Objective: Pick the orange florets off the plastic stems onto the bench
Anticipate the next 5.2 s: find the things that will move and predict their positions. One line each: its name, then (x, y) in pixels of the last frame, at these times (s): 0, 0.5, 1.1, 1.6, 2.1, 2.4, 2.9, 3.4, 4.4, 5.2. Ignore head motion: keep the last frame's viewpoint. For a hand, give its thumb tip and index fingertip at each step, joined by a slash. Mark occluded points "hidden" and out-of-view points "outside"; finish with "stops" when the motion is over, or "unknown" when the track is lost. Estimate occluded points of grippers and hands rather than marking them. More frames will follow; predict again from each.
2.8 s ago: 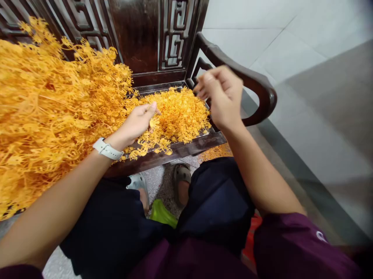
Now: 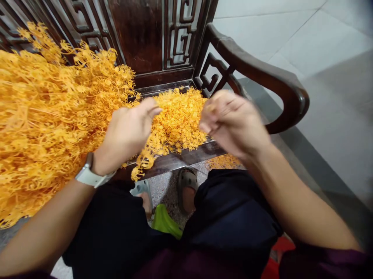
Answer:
orange plastic flower sprig: (146, 147) (147, 133) (162, 141) (170, 161) (145, 110) (156, 100) (171, 107) (170, 107) (167, 112) (169, 107)
left hand: (156, 108)/(152, 118) (162, 101)/(157, 115) (168, 97)/(196, 102) (166, 95)/(181, 123) (134, 52)/(158, 66) (148, 65)/(174, 60) (168, 74)/(194, 81) (176, 91)/(170, 91) (192, 100)/(181, 107) (184, 105)/(178, 108)
right hand: (208, 103)/(219, 115) (191, 105)/(191, 91) (182, 104)/(176, 107) (202, 107)/(197, 112) (193, 98)/(188, 101) (195, 95)/(191, 104) (173, 131)/(169, 125) (188, 116)/(192, 117) (196, 140)/(188, 126) (190, 119)/(184, 112)

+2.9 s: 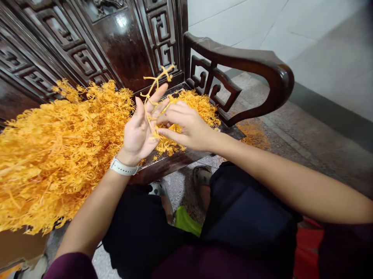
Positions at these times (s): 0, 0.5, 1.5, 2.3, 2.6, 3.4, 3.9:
orange plastic flower sprig: (153, 115) (153, 114) (144, 119) (148, 115) (150, 120) (159, 143) (161, 144)
left hand: (143, 93)/(167, 91) (154, 102)/(152, 102) (157, 107)/(155, 113) (157, 111)/(158, 114) (155, 111)/(155, 112) (167, 123)/(162, 124) (169, 115)/(164, 118)
right hand: (159, 132)/(156, 128) (164, 118)/(171, 118) (167, 135)/(166, 126) (162, 120)/(163, 116) (162, 125)/(161, 119) (169, 141)/(160, 137) (171, 126)/(169, 126)

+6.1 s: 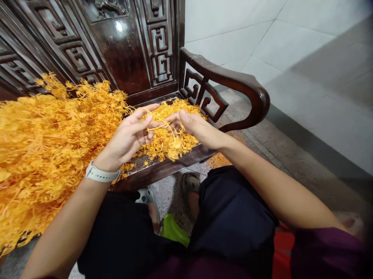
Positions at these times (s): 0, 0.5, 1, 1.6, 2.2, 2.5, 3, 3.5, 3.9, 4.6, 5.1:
orange plastic flower sprig: (163, 132) (160, 125) (162, 127) (164, 129) (177, 124) (178, 126) (170, 136) (168, 126) (171, 150) (172, 153) (156, 145)
left hand: (156, 117)/(159, 107) (160, 125)/(156, 100) (162, 125)/(163, 108) (164, 133)/(162, 137) (163, 125)/(160, 130) (169, 130)/(164, 135) (166, 131)/(171, 117) (159, 109)/(157, 126) (165, 116)/(165, 127) (180, 134)/(171, 155) (165, 124)/(158, 144)
right hand: (176, 113)/(169, 131) (171, 131)/(171, 129) (179, 129)/(178, 131) (185, 119)/(178, 116) (197, 107)/(190, 96) (205, 102)/(197, 96) (189, 130)/(180, 114) (180, 105)/(178, 122) (184, 99)/(183, 114) (175, 104)/(178, 114) (208, 72)/(208, 84)

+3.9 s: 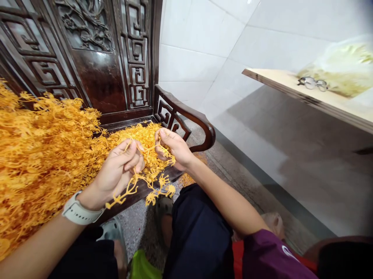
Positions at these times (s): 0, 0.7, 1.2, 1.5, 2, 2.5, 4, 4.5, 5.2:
orange plastic flower sprig: (146, 172) (147, 174) (132, 168) (110, 168) (109, 161) (124, 149) (125, 192) (119, 153) (128, 160)
left hand: (142, 143)/(141, 150) (154, 157)/(145, 176) (141, 148)/(133, 166) (115, 140)/(111, 157) (112, 137)/(109, 151) (122, 137)/(119, 150) (147, 183)/(115, 180) (131, 144)/(108, 154) (140, 149)/(121, 151)
right hand: (158, 129)/(157, 139) (151, 131)/(153, 139) (175, 110)/(176, 118) (163, 126)/(165, 128) (155, 139)/(151, 129) (146, 145)/(149, 145) (158, 160)/(165, 163) (151, 141)/(159, 143) (144, 148)/(150, 150)

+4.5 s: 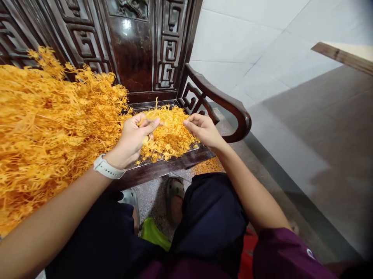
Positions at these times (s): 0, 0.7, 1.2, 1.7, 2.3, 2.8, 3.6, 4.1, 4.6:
orange plastic flower sprig: (152, 128) (162, 135) (162, 139) (164, 151) (160, 137) (154, 128) (167, 149) (146, 122) (161, 125)
left hand: (163, 121)/(142, 128) (176, 126)/(156, 126) (186, 136)/(167, 120) (189, 155)/(170, 136) (180, 136)/(165, 127) (172, 123)/(161, 122) (185, 136)/(171, 148) (159, 115)/(153, 114) (175, 125)/(166, 118)
right hand: (181, 122)/(188, 125) (182, 124)/(184, 130) (182, 120)/(181, 126) (181, 137)/(180, 142) (190, 125)/(190, 129) (188, 121)/(181, 119) (185, 138)/(182, 142) (197, 105)/(196, 102) (168, 136)/(168, 124)

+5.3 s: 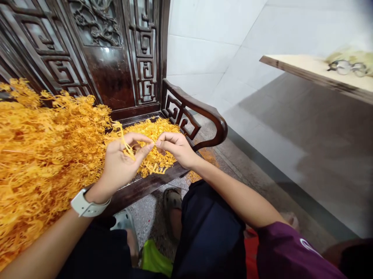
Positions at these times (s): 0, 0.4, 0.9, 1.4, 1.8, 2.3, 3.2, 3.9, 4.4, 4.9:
orange plastic flower sprig: (140, 151) (141, 161) (135, 169) (122, 151) (128, 150) (137, 137) (142, 159) (128, 133) (135, 139) (142, 140)
left hand: (152, 145)/(150, 143) (150, 149)/(150, 149) (156, 154)/(146, 166) (141, 127)/(135, 135) (121, 116)/(126, 128) (142, 138)/(139, 126) (163, 156)/(151, 158) (136, 126)/(135, 133) (150, 135)/(147, 135) (156, 141)/(150, 140)
right hand: (152, 144)/(158, 149) (150, 149)/(154, 152) (152, 147)/(157, 155) (159, 136)/(162, 130) (153, 161)/(144, 150) (160, 130)/(161, 135) (164, 152)/(162, 155) (182, 144)/(175, 143) (162, 135)/(162, 132) (157, 143)/(158, 142)

